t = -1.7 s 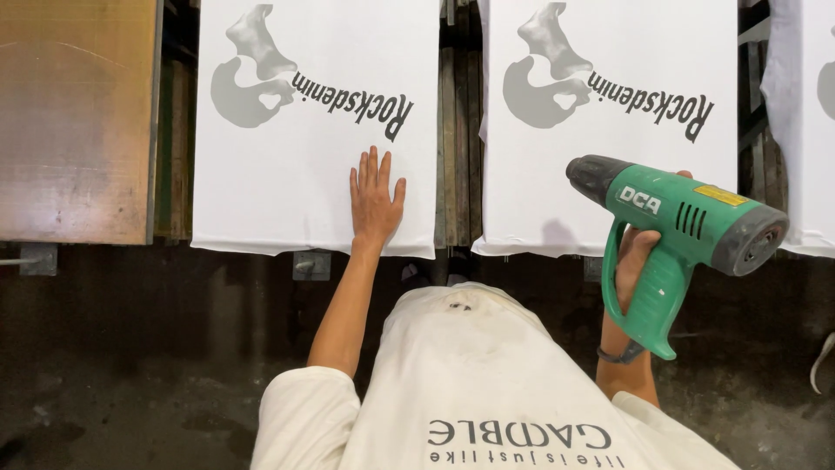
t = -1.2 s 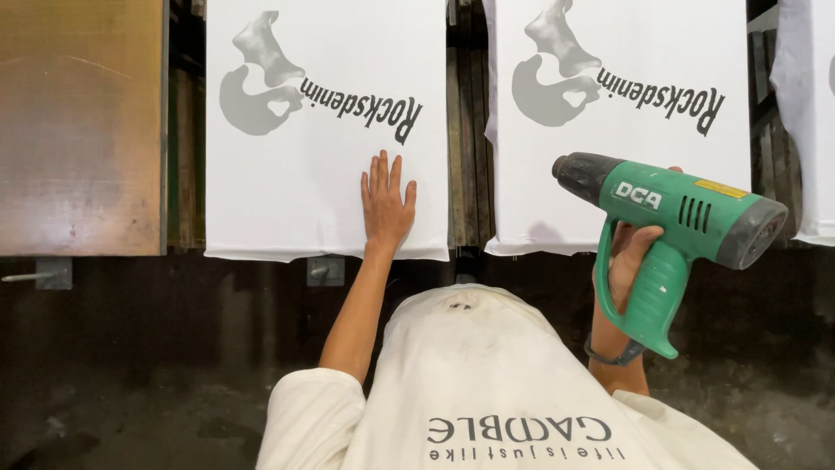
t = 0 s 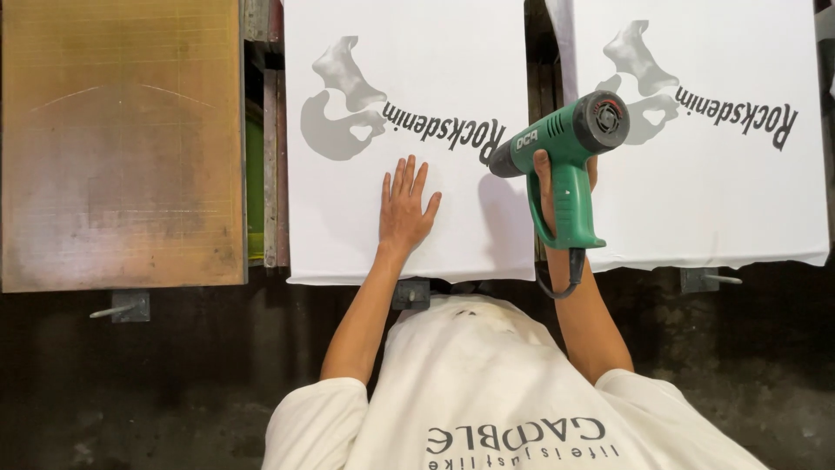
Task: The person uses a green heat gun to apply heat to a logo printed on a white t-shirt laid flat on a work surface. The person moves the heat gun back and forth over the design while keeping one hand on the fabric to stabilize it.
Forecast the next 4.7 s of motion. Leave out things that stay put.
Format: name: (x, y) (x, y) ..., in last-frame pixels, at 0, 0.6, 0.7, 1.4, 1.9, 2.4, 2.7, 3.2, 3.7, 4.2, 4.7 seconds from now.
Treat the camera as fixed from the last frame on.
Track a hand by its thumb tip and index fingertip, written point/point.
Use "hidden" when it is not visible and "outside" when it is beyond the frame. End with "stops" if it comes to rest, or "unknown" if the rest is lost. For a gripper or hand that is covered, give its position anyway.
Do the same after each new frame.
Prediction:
green heat gun: (562, 157) (549, 141) (545, 150) (544, 106) (538, 80) (544, 80) (554, 99) (546, 131) (544, 141) (559, 100) (553, 81)
right hand: (540, 147)/(571, 129) (524, 128)/(556, 110) (519, 136)/(556, 117) (522, 93)/(558, 79) (516, 64)/(551, 48) (519, 56)/(569, 49) (522, 64)/(582, 70) (521, 116)/(559, 100) (522, 130)/(557, 111) (535, 73)/(594, 78) (525, 68)/(577, 52)

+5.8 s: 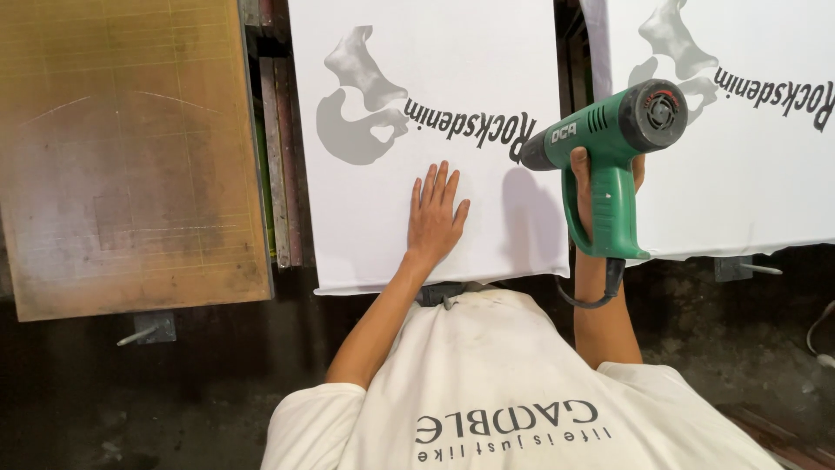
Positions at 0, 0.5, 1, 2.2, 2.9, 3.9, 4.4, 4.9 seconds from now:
green heat gun: (604, 151) (612, 111) (589, 101) (585, 94) (582, 110) (568, 89) (561, 75) (559, 105)
left hand: (468, 202)/(457, 173) (469, 202)/(462, 173) (464, 201)/(457, 167) (455, 184)/(434, 144) stops
right hand: (577, 147)/(624, 125) (586, 103)/(641, 89) (565, 104)/(627, 90) (563, 98)/(622, 83) (560, 115)/(617, 99) (545, 94)/(600, 73) (534, 76)/(578, 50) (532, 99)/(571, 80)

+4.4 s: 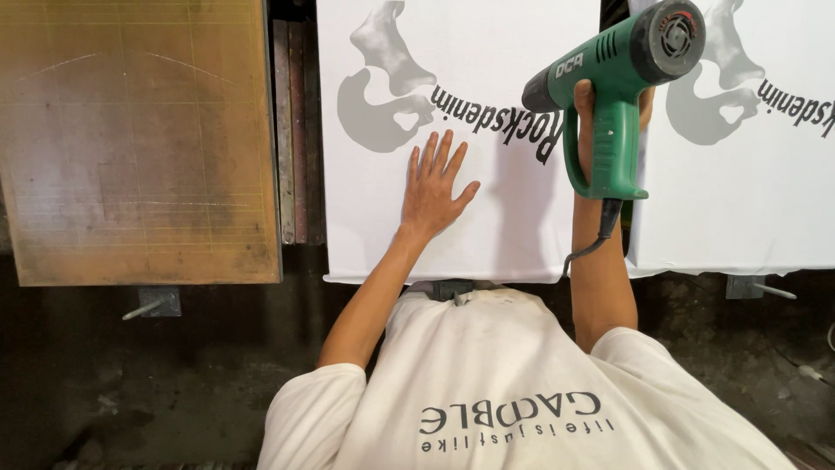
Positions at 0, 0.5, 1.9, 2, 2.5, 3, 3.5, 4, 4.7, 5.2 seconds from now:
green heat gun: (613, 84) (606, 115) (586, 93) (583, 101) (578, 113) (571, 85) (554, 76) (541, 107) (533, 94) (515, 66)
left hand: (476, 182)/(464, 143) (473, 179)/(462, 143) (441, 169)/(434, 135) (444, 170)/(436, 136) (446, 170)/(438, 139) (443, 169)/(436, 137) (439, 167)/(434, 137) (439, 168)/(434, 139) (418, 162)/(410, 130) (418, 161)/(410, 130)
right hand: (585, 82)/(636, 57) (578, 106)/(623, 90) (553, 90)/(582, 75) (549, 98)/(581, 81) (539, 104)/(583, 79) (536, 81)/(574, 55) (518, 71)/(555, 46) (505, 106)/(538, 80) (500, 93)/(529, 74) (479, 68)/(510, 44)

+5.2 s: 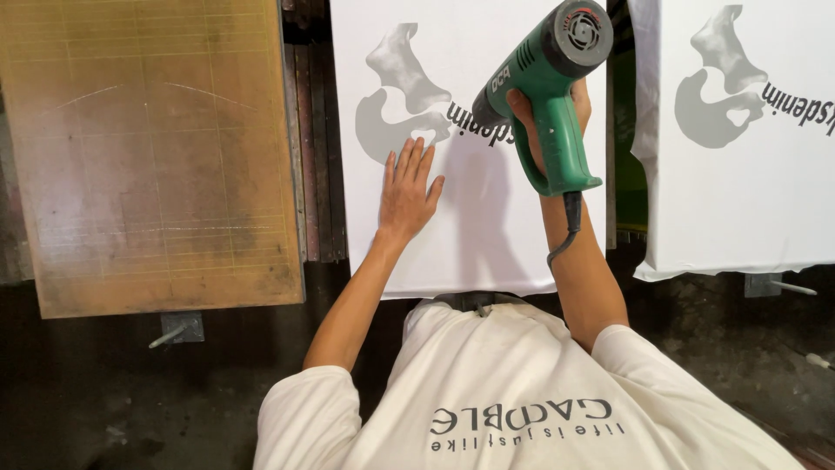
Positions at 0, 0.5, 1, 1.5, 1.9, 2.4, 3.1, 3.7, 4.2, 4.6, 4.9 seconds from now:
green heat gun: (545, 85) (520, 61) (508, 68) (513, 57) (521, 66) (530, 75) (540, 100) (541, 94) (541, 84) (556, 99) (560, 101)
right hand: (511, 87)/(540, 64) (486, 64)/(515, 32) (472, 72)/(501, 43) (479, 61)/(511, 27) (488, 69)/(519, 39) (495, 79)/(527, 54) (504, 101)/(532, 84) (504, 94)/(538, 68) (507, 81)/(546, 50) (521, 97)/(552, 78) (521, 102)/(560, 74)

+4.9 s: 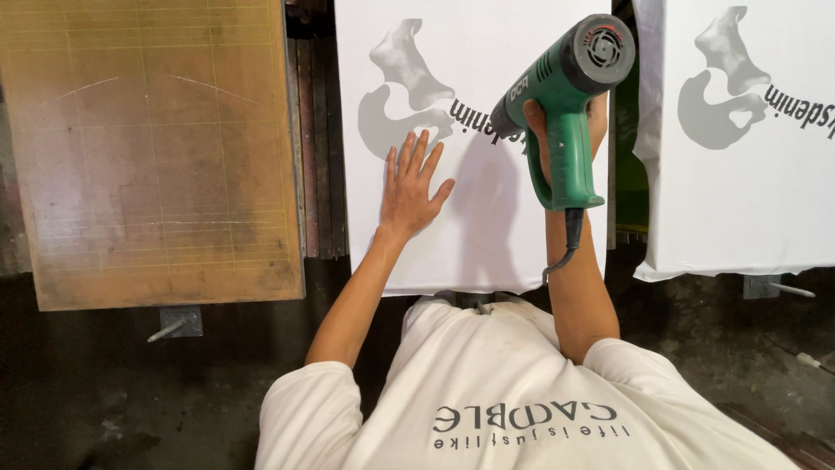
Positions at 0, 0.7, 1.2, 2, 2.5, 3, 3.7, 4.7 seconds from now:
green heat gun: (565, 98) (577, 110) (590, 117) (629, 127) (640, 144) (644, 108) (660, 135) (678, 132)
left hand: (451, 180)/(440, 143) (457, 183)/(444, 145) (459, 181)/(450, 146) (489, 200)/(482, 160) (496, 202)/(488, 163) (511, 213)/(506, 175) (509, 211)/(506, 174) (484, 159)/(476, 125)
right hand: (526, 99)/(565, 71) (535, 100)/(587, 73) (552, 107)/(607, 78) (592, 104)/(662, 105) (601, 131)/(667, 109) (606, 95)/(664, 78) (625, 122)/(689, 105) (643, 119)/(708, 103)

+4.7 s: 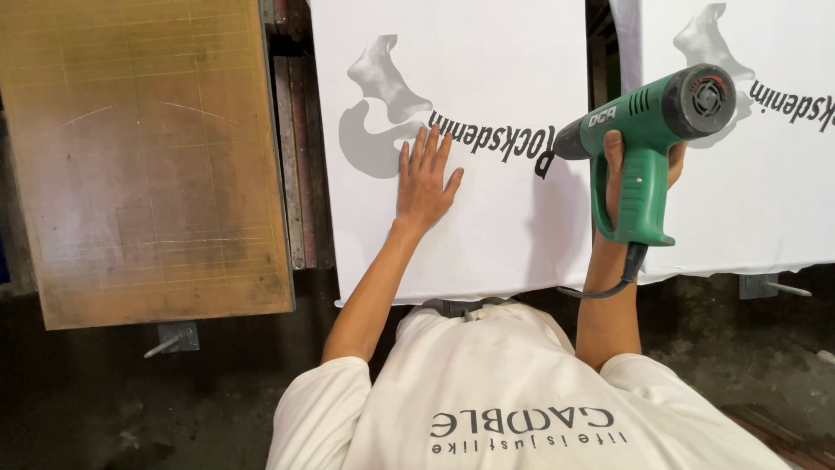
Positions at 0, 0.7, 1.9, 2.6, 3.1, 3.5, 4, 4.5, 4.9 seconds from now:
green heat gun: (642, 137) (657, 118) (659, 175) (677, 133) (651, 117) (598, 134) (595, 117) (548, 113) (511, 94)
left hand: (461, 169)/(449, 136) (463, 168)/(452, 132) (472, 176)/(466, 138) (486, 100)/(472, 58) (470, 125)/(453, 89) (451, 190)/(439, 159) (454, 194)/(444, 163) (451, 193)/(442, 163) (445, 193)/(439, 163)
right hand: (607, 125)/(669, 108) (631, 111)/(694, 96) (635, 171)/(698, 158) (655, 128)/(716, 114) (612, 95)/(686, 86) (559, 133)/(601, 107) (556, 108)/(599, 82) (512, 113)/(556, 75) (479, 95)/(511, 56)

